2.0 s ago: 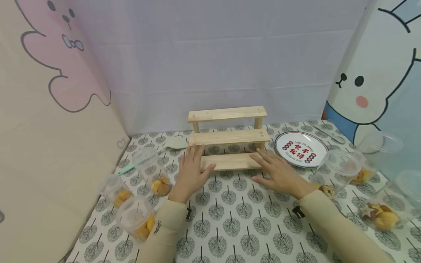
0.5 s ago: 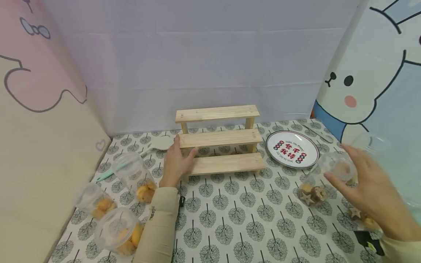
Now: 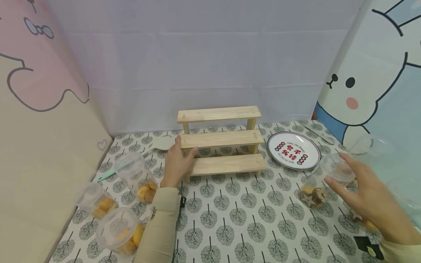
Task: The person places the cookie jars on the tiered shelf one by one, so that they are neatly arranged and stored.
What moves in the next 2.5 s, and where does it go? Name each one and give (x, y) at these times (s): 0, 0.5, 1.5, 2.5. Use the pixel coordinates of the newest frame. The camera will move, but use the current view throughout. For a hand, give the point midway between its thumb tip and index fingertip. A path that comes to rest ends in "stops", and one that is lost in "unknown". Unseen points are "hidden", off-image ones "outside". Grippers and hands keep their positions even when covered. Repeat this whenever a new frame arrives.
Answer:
clear jar of brown star cookies: (326, 181) (325, 181) (324, 181) (260, 101)
right hand: (332, 165) (330, 167) (328, 164) (258, 78)

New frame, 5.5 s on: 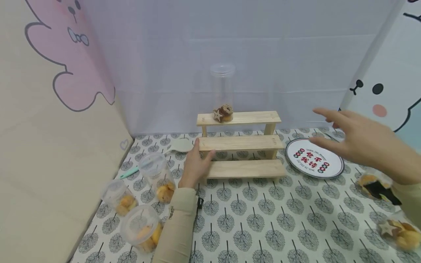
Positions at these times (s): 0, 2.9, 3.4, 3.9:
clear jar of yellow and star cookies: (411, 223) hidden (394, 180) hidden

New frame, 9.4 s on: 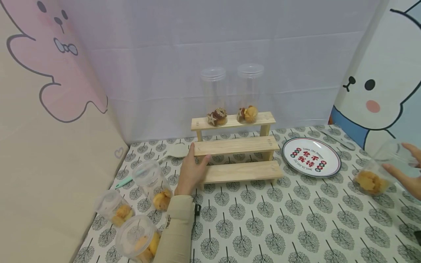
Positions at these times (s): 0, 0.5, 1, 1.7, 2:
clear jar of golden cookies: (385, 167) (384, 168) (384, 167) (347, 138) hidden
right hand: (400, 150) (400, 150) (396, 147) (353, 119) unknown

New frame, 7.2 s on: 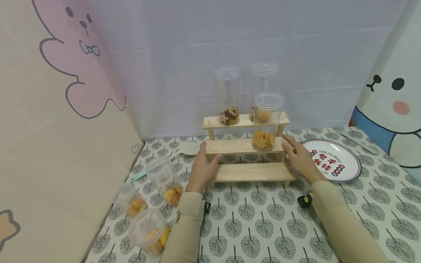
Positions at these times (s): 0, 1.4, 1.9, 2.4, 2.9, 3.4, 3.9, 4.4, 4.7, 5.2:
clear jar of round golden cookies: (166, 183) (166, 183) (166, 183) (167, 181) (167, 182) (167, 183) (162, 171) (176, 147) (194, 135) (222, 127)
left hand: (211, 147) (152, 164) (161, 168) (163, 168) (164, 169) (165, 169) (159, 157) (175, 132) (195, 120) (223, 110)

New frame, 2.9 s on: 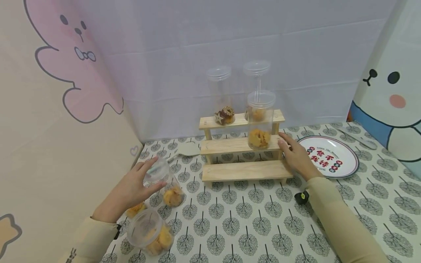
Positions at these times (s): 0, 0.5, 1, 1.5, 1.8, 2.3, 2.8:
clear jar of round golden cookies: (165, 183) (165, 184) (159, 172) (172, 148) (189, 136) (217, 127) hidden
left hand: (160, 170) (161, 170) (155, 158) (169, 134) (188, 121) (217, 110) unknown

